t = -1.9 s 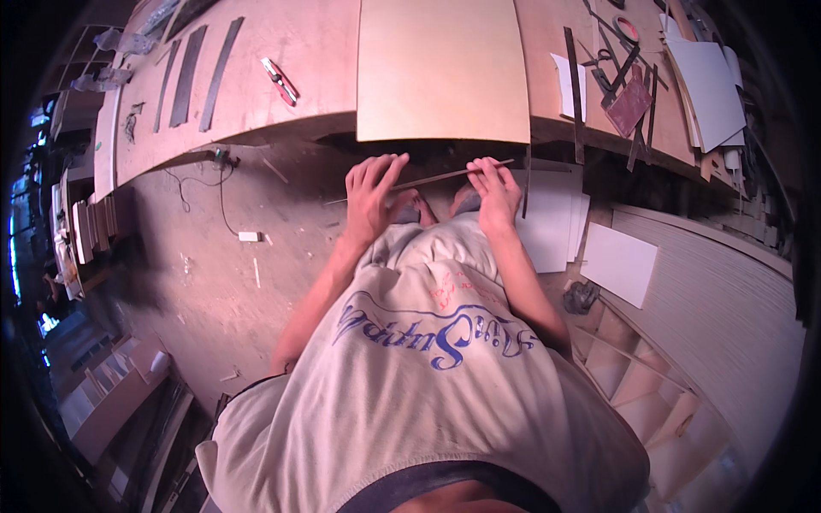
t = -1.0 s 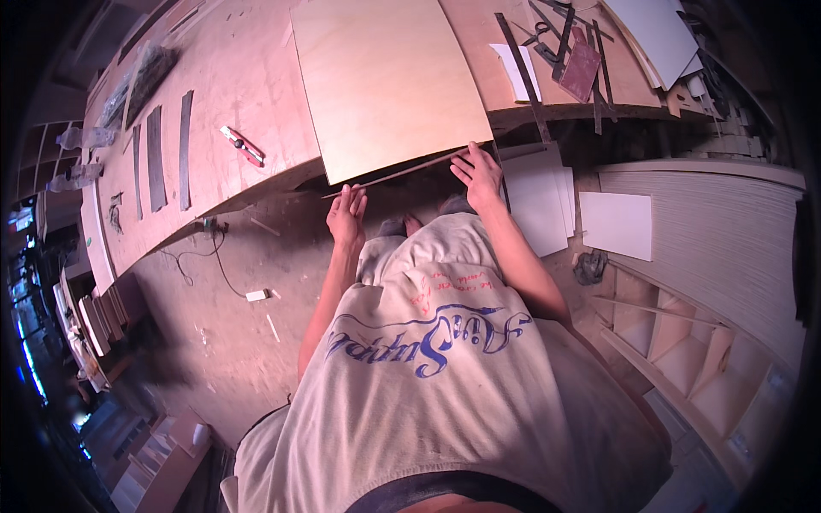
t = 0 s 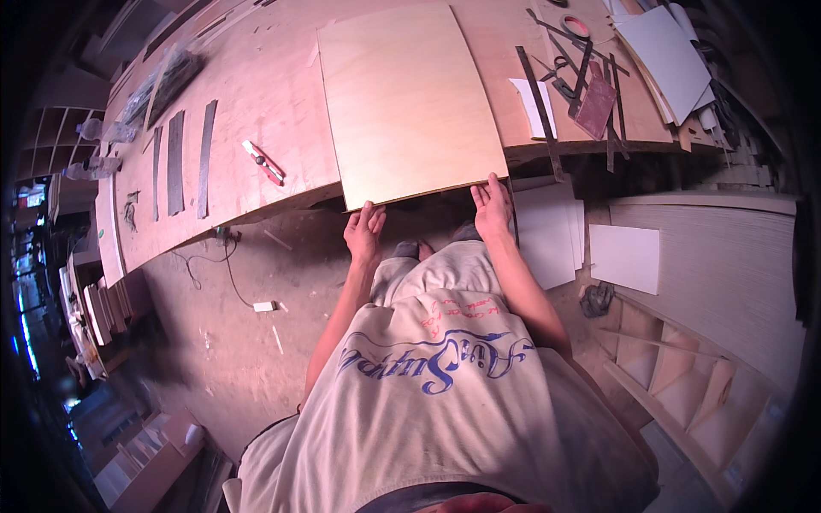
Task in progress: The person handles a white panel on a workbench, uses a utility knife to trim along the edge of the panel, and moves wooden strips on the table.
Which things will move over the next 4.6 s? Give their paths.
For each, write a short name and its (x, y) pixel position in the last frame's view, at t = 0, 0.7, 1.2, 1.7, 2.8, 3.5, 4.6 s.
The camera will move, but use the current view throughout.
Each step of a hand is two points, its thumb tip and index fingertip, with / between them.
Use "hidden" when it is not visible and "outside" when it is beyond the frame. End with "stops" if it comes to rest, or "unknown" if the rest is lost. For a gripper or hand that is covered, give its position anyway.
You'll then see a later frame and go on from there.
left hand: (366, 203)/(370, 205) (361, 202)/(367, 202) (362, 200)/(367, 198) (460, 181)/(467, 188) (477, 169)/(477, 173) (479, 169)/(479, 174) (342, 200)/(345, 198)
right hand: (492, 175)/(491, 177) (491, 174)/(488, 176) (491, 171)/(489, 173) (500, 208)/(487, 207) (506, 184)/(499, 162) (508, 189)/(499, 166) (487, 178)/(486, 167)

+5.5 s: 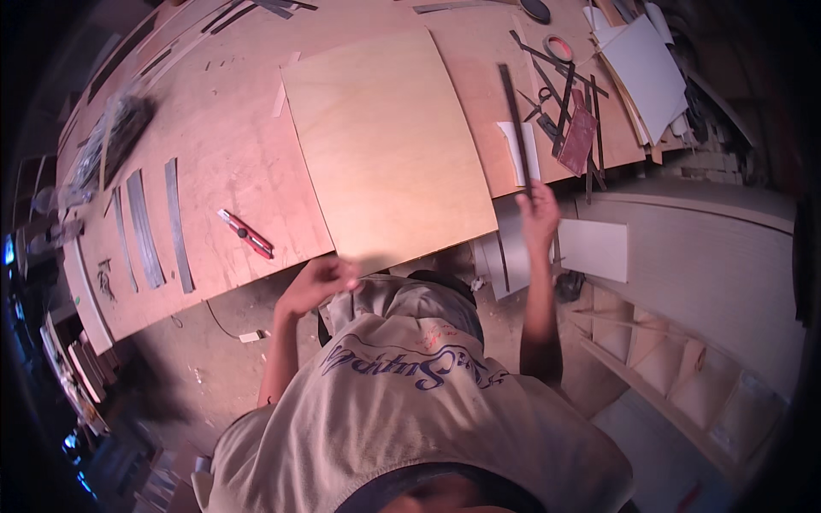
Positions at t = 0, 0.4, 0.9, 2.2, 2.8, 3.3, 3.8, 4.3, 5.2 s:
plywood panel with white face: (385, 144) (385, 144) (385, 144) (385, 144) (385, 144) (385, 144) (396, 140) (440, 123) (372, 169)
dark edge banding strip with pale back: (518, 131) (397, 98) (444, 165) (423, 174) (433, 175) (418, 163) (366, 54) (314, 23) (370, 316)
white-faced wooden block: (520, 153) (520, 150) (509, 266) (351, 302) (460, 250) (342, 297) (424, 271) (561, 253) (370, 29)
left hand: (359, 276)/(358, 259) (415, 131)/(401, 136) (428, 160)/(429, 150) (440, 158)/(434, 143) (440, 166)/(433, 148) (440, 163)/(438, 150) (371, 50)/(356, 40) (332, 45)/(330, 53) (395, 270)/(399, 262)
right hand: (514, 197)/(525, 181) (493, 162)/(518, 148) (521, 257)/(529, 246) (347, 305)/(351, 297) (482, 241)/(473, 236) (342, 299)/(343, 294) (444, 266)/(430, 247) (582, 254)/(566, 222) (346, 7)/(341, 20)

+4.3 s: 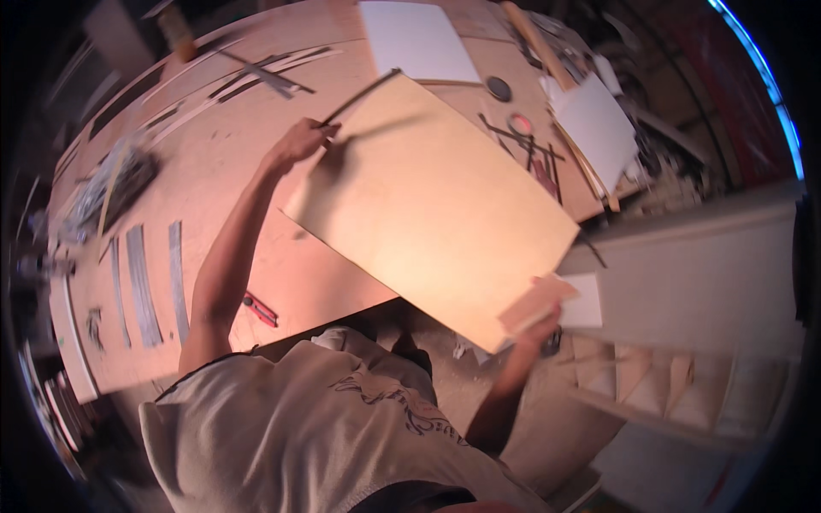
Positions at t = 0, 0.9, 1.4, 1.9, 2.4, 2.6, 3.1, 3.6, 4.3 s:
plywood panel with white face: (427, 205) (364, 247) (358, 240) (358, 240) (364, 243) (360, 241) stops
dark edge banding strip with pale back: (333, 115) (378, 359) (401, 426) (411, 435) (479, 201) (526, 189) stops
white-faced wooden block: (536, 305) (363, 119) (461, 194) (485, 233) stops
red utility knife: (259, 308) (259, 308) (259, 308) (259, 308) (259, 308) (259, 308) (259, 308) (255, 286) (474, 278)
left hand: (336, 133)/(331, 139) (391, 337)/(393, 330) (383, 413)/(395, 395) (415, 419)/(408, 411) (341, 340)/(308, 353) (334, 343)/(312, 346) (307, 351)/(305, 359) (269, 293)/(230, 275) (324, 284)/(288, 267)
right hand: (554, 302)/(538, 278) (344, 95)/(337, 107) (443, 195)/(447, 176) (457, 243)/(473, 205) (484, 216)/(479, 207) (524, 191)/(530, 176) (497, 233)/(511, 219) (351, 325)/(352, 304) (459, 275)/(465, 284)

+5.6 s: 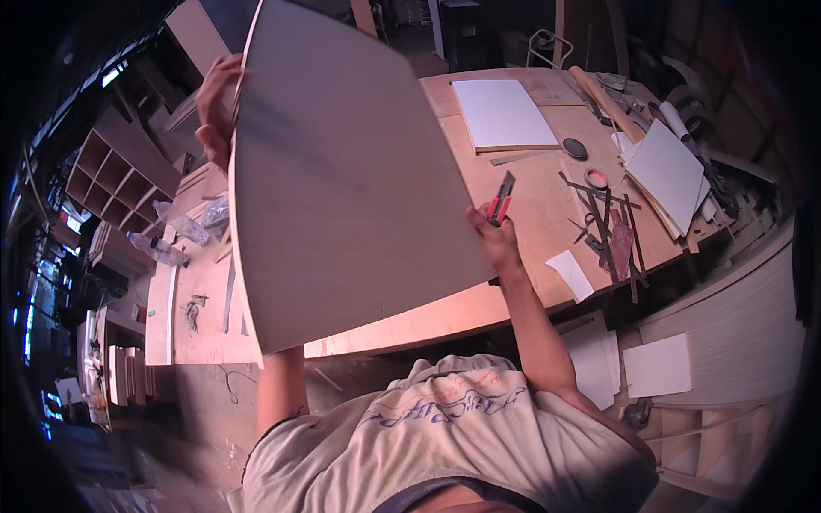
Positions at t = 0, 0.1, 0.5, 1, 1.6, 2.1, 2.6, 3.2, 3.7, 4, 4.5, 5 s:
plywood panel with white face: (346, 192) (349, 201) (422, 205) (382, 285) (384, 317) (425, 293) (449, 262) (451, 238) stops
red utility knife: (499, 205) (489, 210) (480, 305) (532, 296) (502, 315) (474, 307) (468, 306) (464, 313) (492, 310) (469, 310) stops
left hand: (204, 122)/(269, 101) (212, 126)/(281, 93) (426, 146)/(365, 127) (375, 231)/(324, 241) (360, 308)/(324, 317) (416, 300)/(396, 283) (451, 291)/(440, 269) (459, 289)/(438, 278) (452, 289)/(437, 274) stops
right hand: (467, 211)/(482, 226) (459, 216)/(468, 231) (483, 272)/(462, 275) (525, 279)/(524, 289) (492, 305)/(489, 313) (478, 314)/(477, 310) (474, 321)/(471, 308) (475, 328)/(468, 315) (490, 316)/(488, 309) (473, 318)/(474, 314) (474, 327)/(472, 321) (475, 320)/(473, 316)

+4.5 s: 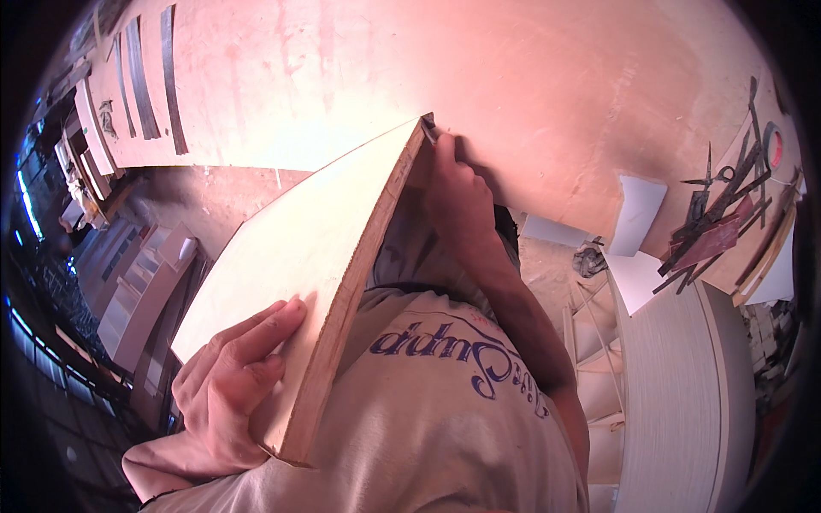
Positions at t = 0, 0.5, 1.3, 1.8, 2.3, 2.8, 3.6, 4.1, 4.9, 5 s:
plywood panel with white face: (305, 263) (311, 259) (331, 262) (313, 263) (238, 332) (235, 301) (242, 298) (275, 270) (284, 288) (282, 292)
red utility knife: (436, 141) (433, 140) (430, 140) (538, 137) (563, 149) (563, 149) (559, 137) (500, 336) (472, 389) (472, 389)
left hand: (308, 369)/(265, 364) (315, 367)/(274, 368) (315, 369)/(282, 369) (305, 352)/(267, 354) (237, 290)/(147, 286) (156, 316)/(124, 312) (82, 399)/(65, 356) (109, 259)/(92, 210) (135, 264)/(129, 223) (133, 272)/(129, 226)
right hand: (442, 173)/(446, 157) (447, 167)/(450, 153) (440, 167)/(444, 153) (522, 157)/(549, 132) (546, 213)/(589, 186) (396, 220)/(392, 172) (518, 140)/(516, 106) (507, 290)/(496, 278) (469, 333)/(466, 342) (470, 333)/(467, 343)

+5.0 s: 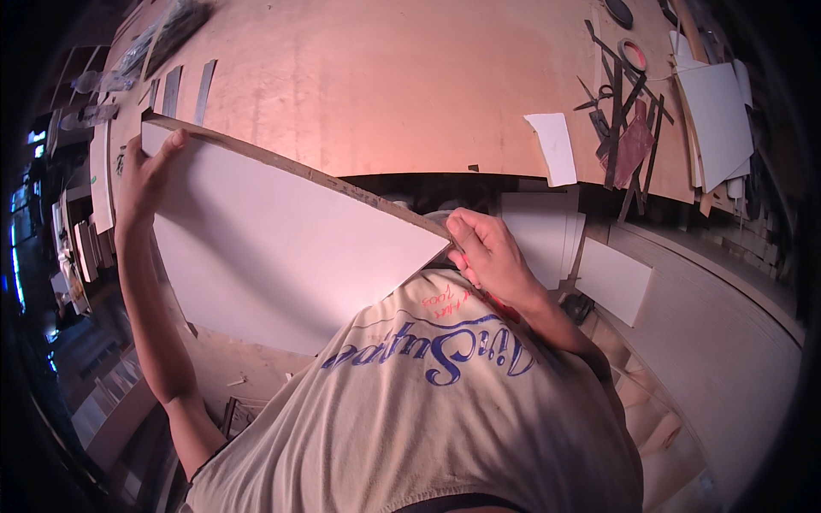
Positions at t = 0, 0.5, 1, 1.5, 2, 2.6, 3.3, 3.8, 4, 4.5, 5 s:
plywood panel with white face: (277, 236) (277, 235) (276, 232) (274, 235) (269, 236) (271, 232) (206, 245) (122, 194) (157, 156) (336, 74) (355, 100)
red utility knife: (477, 274) (477, 278) (502, 264) (477, 260) (482, 272) (466, 264) (560, 144) (584, 158) stops
left hand: (183, 132)/(175, 140) (192, 124)/(163, 124) (192, 119)/(171, 129) (188, 136)/(165, 136) (194, 121)/(176, 143) (196, 124)/(178, 135) (94, 120)/(84, 110) (37, 204)/(36, 194) (49, 216)/(52, 200) (235, 110)/(245, 107) (281, 140)/(284, 137)
right hand: (452, 221)/(456, 249) (466, 236)/(464, 263) (493, 208)/(484, 235) (466, 215)/(462, 245) (472, 225)/(466, 251) (457, 226)/(458, 250) (548, 124)/(572, 116) (292, 74)/(245, 138) (319, 70)/(327, 71) (435, 55)/(447, 52) (437, 104)/(451, 97)

